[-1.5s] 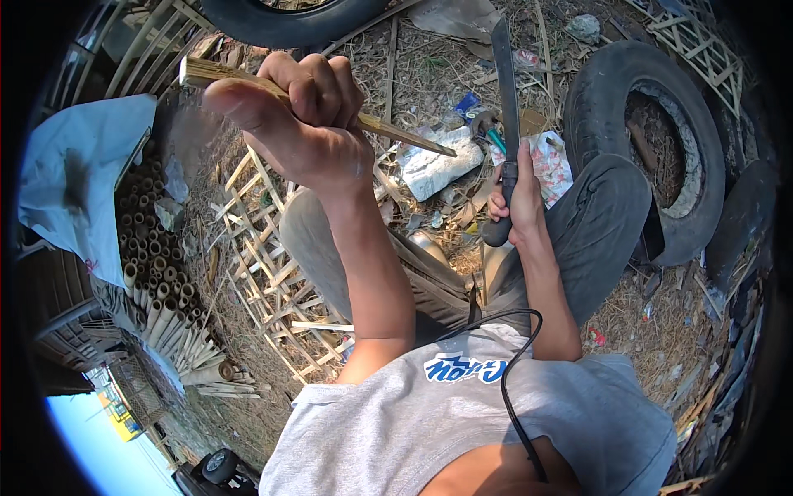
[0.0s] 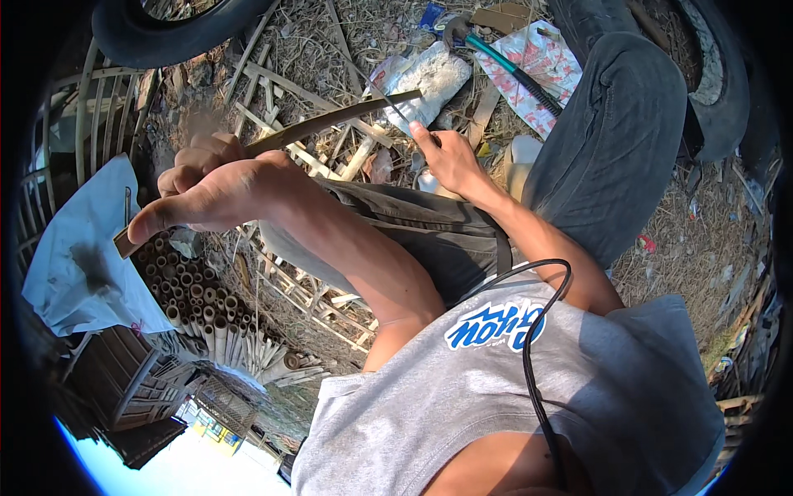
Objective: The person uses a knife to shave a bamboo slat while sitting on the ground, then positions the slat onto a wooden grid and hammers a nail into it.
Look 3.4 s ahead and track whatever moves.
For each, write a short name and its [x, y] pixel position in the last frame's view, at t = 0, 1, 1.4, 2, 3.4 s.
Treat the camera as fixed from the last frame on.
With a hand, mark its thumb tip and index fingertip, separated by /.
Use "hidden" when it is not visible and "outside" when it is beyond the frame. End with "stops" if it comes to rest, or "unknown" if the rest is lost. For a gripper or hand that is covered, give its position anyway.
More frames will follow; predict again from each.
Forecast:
shaved bamboo slat: [279, 139] [269, 100] [294, 96] [298, 98] [302, 102]
long knife with black handle: [404, 119] [425, 80] [357, 79] [384, 85] [394, 86]
left hand: [134, 257]/[197, 191] [117, 203]/[218, 79] [111, 107]/[195, 127] [114, 136]/[189, 140] [154, 150]/[185, 174]
right hand: [415, 120]/[433, 159] [433, 91]/[445, 133] [397, 103]/[423, 149] [415, 104]/[445, 156] [413, 102]/[435, 147]

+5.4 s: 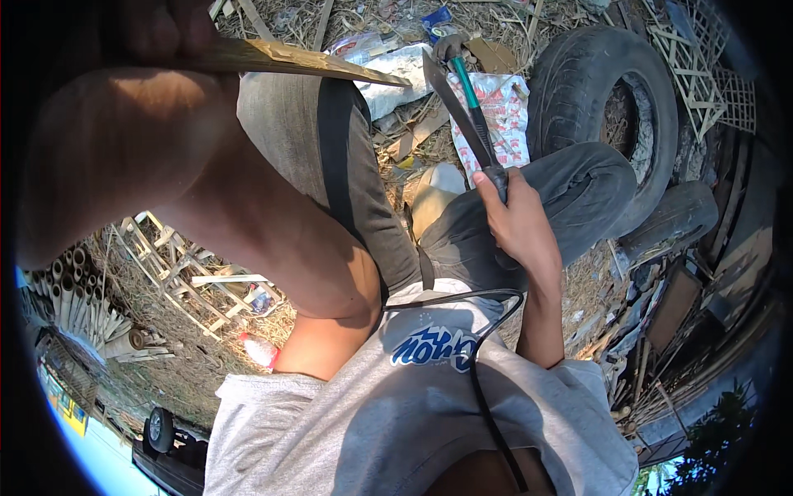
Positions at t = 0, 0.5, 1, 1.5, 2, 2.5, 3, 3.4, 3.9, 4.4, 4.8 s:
shaved bamboo slat: [254, 56] [257, 59] [259, 58] [253, 62] [258, 59] [249, 57] [262, 59] [261, 58] [261, 70] [254, 56] [278, 54]
long knife with black handle: [473, 139] [473, 135] [479, 127] [500, 89] [495, 110] [500, 27] [503, 75] [493, 132] [552, 134] [514, 92] [586, 109]
right hand: [481, 176]/[498, 189] [480, 169]/[492, 187] [485, 155]/[498, 180] [504, 102]/[539, 136] [499, 130]/[526, 157] [515, 31]/[575, 62] [504, 89]/[546, 112] [504, 170]/[515, 163] [592, 171]/[608, 152] [530, 105]/[554, 119] [627, 139]/[632, 122]

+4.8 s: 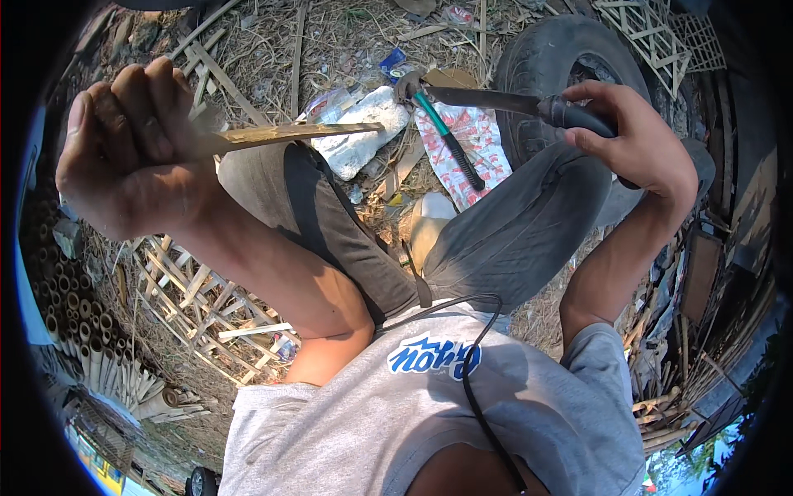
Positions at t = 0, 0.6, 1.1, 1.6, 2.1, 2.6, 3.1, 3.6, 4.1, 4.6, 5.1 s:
shaved bamboo slat: [248, 138] [281, 126] [285, 123] [293, 114] [302, 112] [270, 93] [267, 79] [295, 135] [339, 174] [323, 183] [324, 196]
long knife with black handle: [527, 105] [709, 68] [692, 88] [675, 79] [666, 66] [672, 70] [665, 47] [384, 144] [400, 161] [390, 161] [340, 171]
left hand: [84, 115]/[115, 150] [80, 129]/[116, 164] [69, 142]/[106, 180] [79, 119]/[116, 151] [79, 127]/[120, 170] [87, 75]/[120, 139] [113, 27]/[136, 91] [120, 112]/[175, 151] [152, 136]/[217, 210] [143, 262]/[200, 254] [191, 308]/[205, 282]
right hand: [570, 119]/[576, 102] [736, 80]/[735, 76] [706, 92]/[707, 99] [693, 81]/[701, 96] [679, 63]/[683, 73] [679, 60]/[685, 74] [681, 57]/[688, 72] [400, 184]/[411, 202] [397, 182]/[407, 218] [404, 184]/[409, 229] [382, 216]/[393, 240]

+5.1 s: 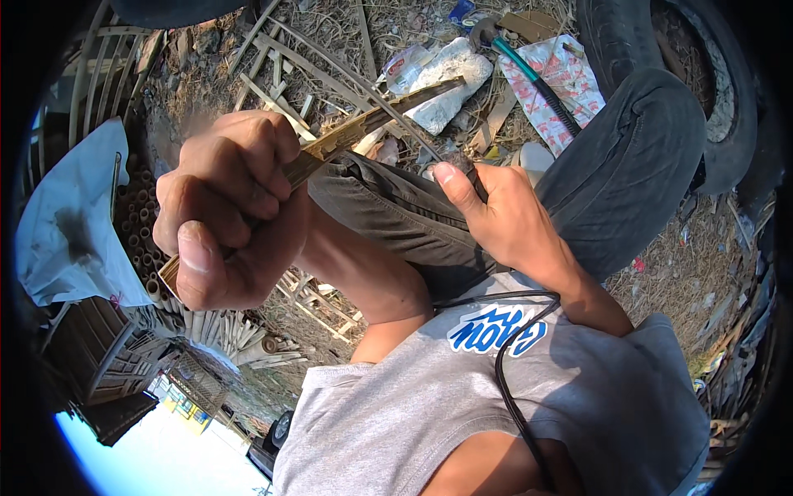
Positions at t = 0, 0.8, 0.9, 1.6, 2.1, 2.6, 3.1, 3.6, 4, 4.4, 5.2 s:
shaved bamboo slat: [328, 145] [309, 126] [303, 131] [312, 118] [301, 83] [320, 69] [308, 102] [302, 101] [308, 102] [305, 118] [306, 120]
long knife with black handle: [403, 122] [392, 114] [385, 114] [403, 89] [440, 46] [432, 83] [427, 96] [401, 106] [419, 97] [432, 92] [431, 93]
left hand: [192, 247]/[230, 230] [129, 181]/[180, 177] [130, 186]/[179, 176] [154, 166]/[199, 167] [154, 51]/[188, 109] [140, 73]/[183, 100] [129, 115]/[177, 122] [125, 117]/[163, 148] [132, 127]/[167, 154] [137, 148]/[173, 170] [151, 181]/[175, 191]
right hand: [446, 164]/[472, 191] [427, 160]/[446, 185] [417, 159]/[439, 185] [416, 129]/[449, 169] [444, 92]/[468, 156] [472, 102]/[482, 157] [447, 119]/[468, 165] [432, 131]/[459, 171] [427, 123]/[445, 159] [434, 112]/[456, 157] [435, 113]/[452, 155]

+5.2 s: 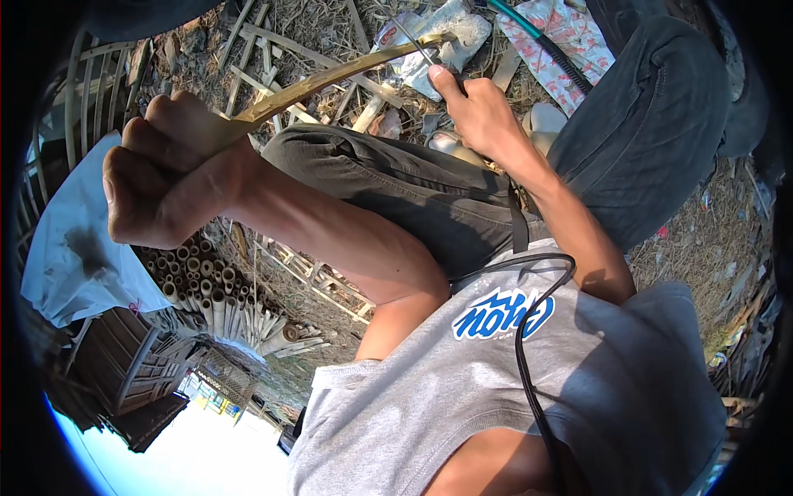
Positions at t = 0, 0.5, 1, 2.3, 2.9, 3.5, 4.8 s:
shaved bamboo slat: [285, 98] [289, 88] [281, 98] [274, 123] [231, 136] [192, 106] [207, 73]
long knife with black handle: [428, 58] [413, 67] [435, 56] [458, 52] [452, 47] [468, 52] [451, 45]
left hand: [127, 186]/[157, 192] [120, 174]/[152, 187] [125, 171]/[160, 187] [108, 229]/[149, 230] [95, 228]/[144, 224] [105, 291]/[156, 288] [89, 210]/[140, 216]
right hand: [434, 79]/[458, 123] [431, 94]/[454, 120] [444, 86]/[471, 122] [470, 90]/[492, 111] [454, 99]/[473, 110] [492, 102]/[501, 87] [289, 127]/[325, 83]

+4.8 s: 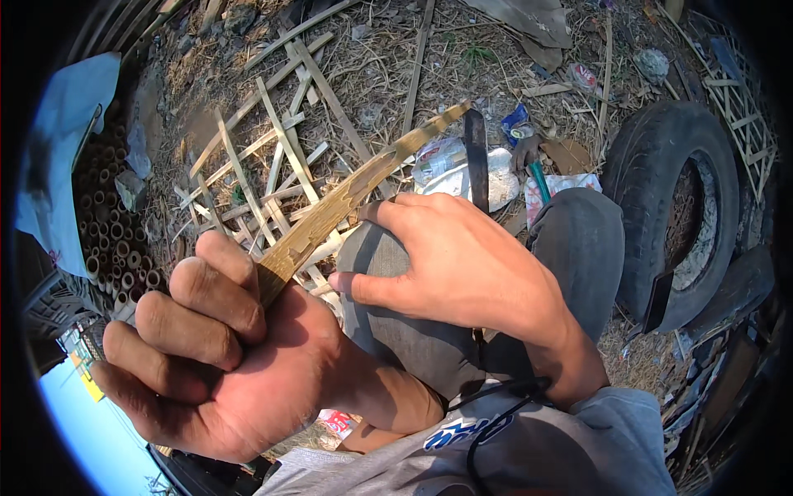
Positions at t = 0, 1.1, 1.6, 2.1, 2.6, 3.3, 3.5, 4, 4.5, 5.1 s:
shaved bamboo slat: [325, 217] [303, 376] [535, 252] [580, 253] [507, 178] [504, 208] [520, 173] [611, 84] [411, 154] [413, 161]
bamboo lattice grid: [291, 130] [291, 130] [291, 130] [279, 173] [214, 179] [378, 112] [330, 108] [310, 148] [434, 120] [435, 142]
left hand: [102, 372]/[199, 396] outside [535, 443]/outside [344, 205]/[312, 217] [290, 261]/[280, 272] [402, 230]/[381, 231] [365, 242]/[346, 242] [327, 276]/[308, 284] [398, 215]/[374, 203] [396, 235]/[373, 222]
right hand: [352, 280]/[392, 231] [416, 372]/[431, 324] [631, 152]/[595, 134] [617, 180]/[583, 184] [477, 152]/[475, 165] [472, 234]/[492, 224] [490, 186]/[517, 180] [604, 67]/[586, 72] [404, 150]/[389, 158] [414, 165]/[418, 165]

